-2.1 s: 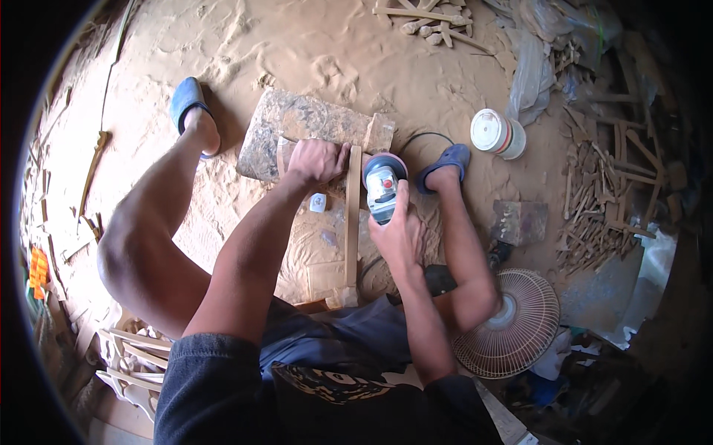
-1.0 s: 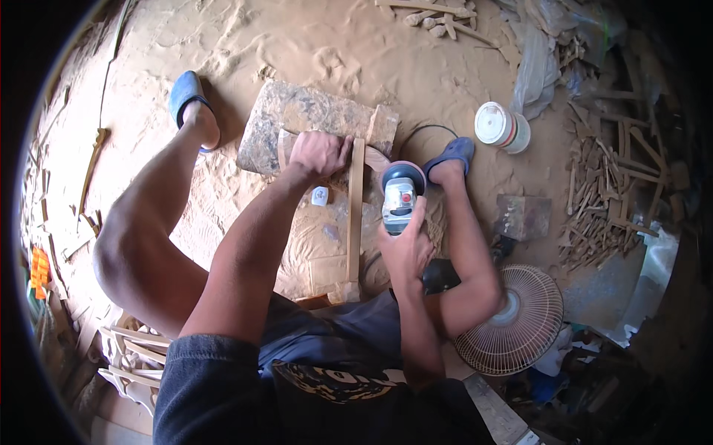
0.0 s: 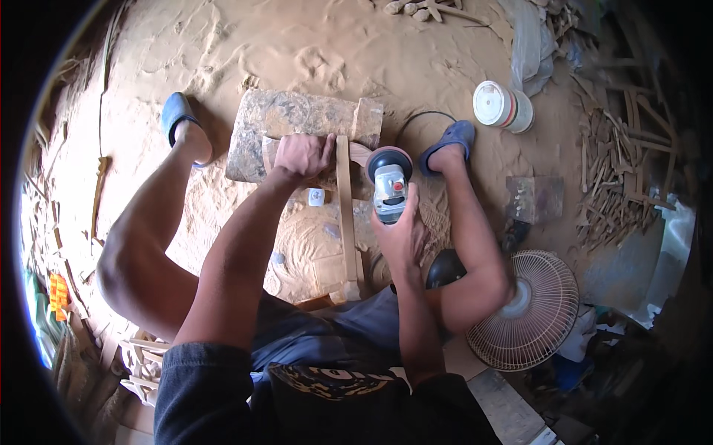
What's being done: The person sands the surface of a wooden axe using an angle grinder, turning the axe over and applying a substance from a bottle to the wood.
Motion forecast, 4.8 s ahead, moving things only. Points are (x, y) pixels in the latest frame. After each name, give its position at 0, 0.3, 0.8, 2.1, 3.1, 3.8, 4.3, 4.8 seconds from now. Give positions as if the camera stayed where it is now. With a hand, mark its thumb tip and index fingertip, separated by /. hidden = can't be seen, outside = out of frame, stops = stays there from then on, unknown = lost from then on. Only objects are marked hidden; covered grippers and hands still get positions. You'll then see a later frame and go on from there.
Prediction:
wooden axe: (344, 180) (342, 179) (339, 178) (330, 169) (321, 168) stops
angle grinder: (390, 191) (408, 193) (414, 190) (448, 221) (388, 192) (371, 200) (379, 188) (363, 193)
left hand: (335, 138)/(317, 152) (330, 137)/(315, 150) (331, 137)/(314, 152) (338, 209)/(332, 189) (317, 138)/(288, 103) stops
right hand: (378, 214)/(414, 184) (390, 210)/(429, 186) (397, 195)/(434, 172) (450, 203)/(478, 192) (385, 219)/(408, 174) (368, 223)/(389, 178) (374, 214)/(398, 171) (360, 216)/(384, 169)

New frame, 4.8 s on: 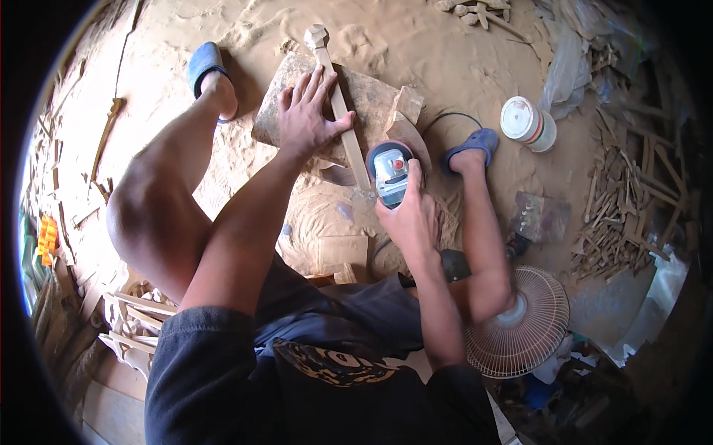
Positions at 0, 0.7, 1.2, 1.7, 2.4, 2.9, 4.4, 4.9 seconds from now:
angle grinder: (391, 180) (420, 175) (435, 175) (418, 160) (427, 145) (436, 155) (414, 166) (449, 218)
right hand: (384, 203)/(417, 161) (406, 191)/(444, 160) (419, 184)/(457, 160) (409, 173)/(443, 146) (411, 156)/(446, 136) (417, 165)/(454, 151) (403, 180)/(442, 162) (457, 205)/(471, 201)

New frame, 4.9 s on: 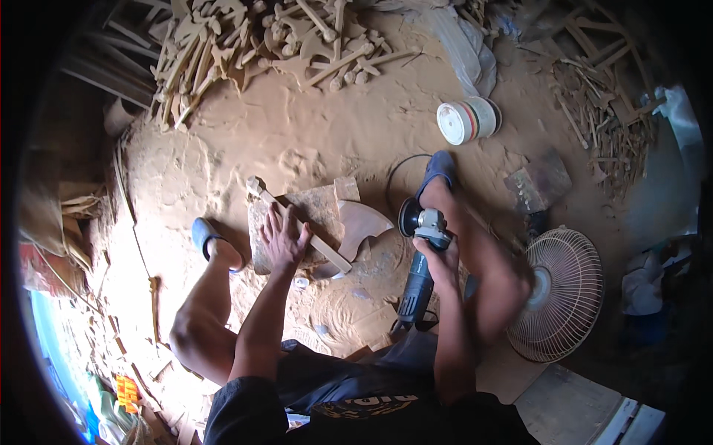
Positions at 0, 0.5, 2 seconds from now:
wooden axe: (322, 247) (334, 236) (336, 224)
angle grinder: (423, 254) (433, 250) (324, 167)
left hand: (311, 228)/(291, 206) (306, 235)/(306, 225) (332, 237)/(323, 230)
right hand: (420, 240)/(435, 228) (456, 236)/(428, 226) (324, 181)/(326, 145)

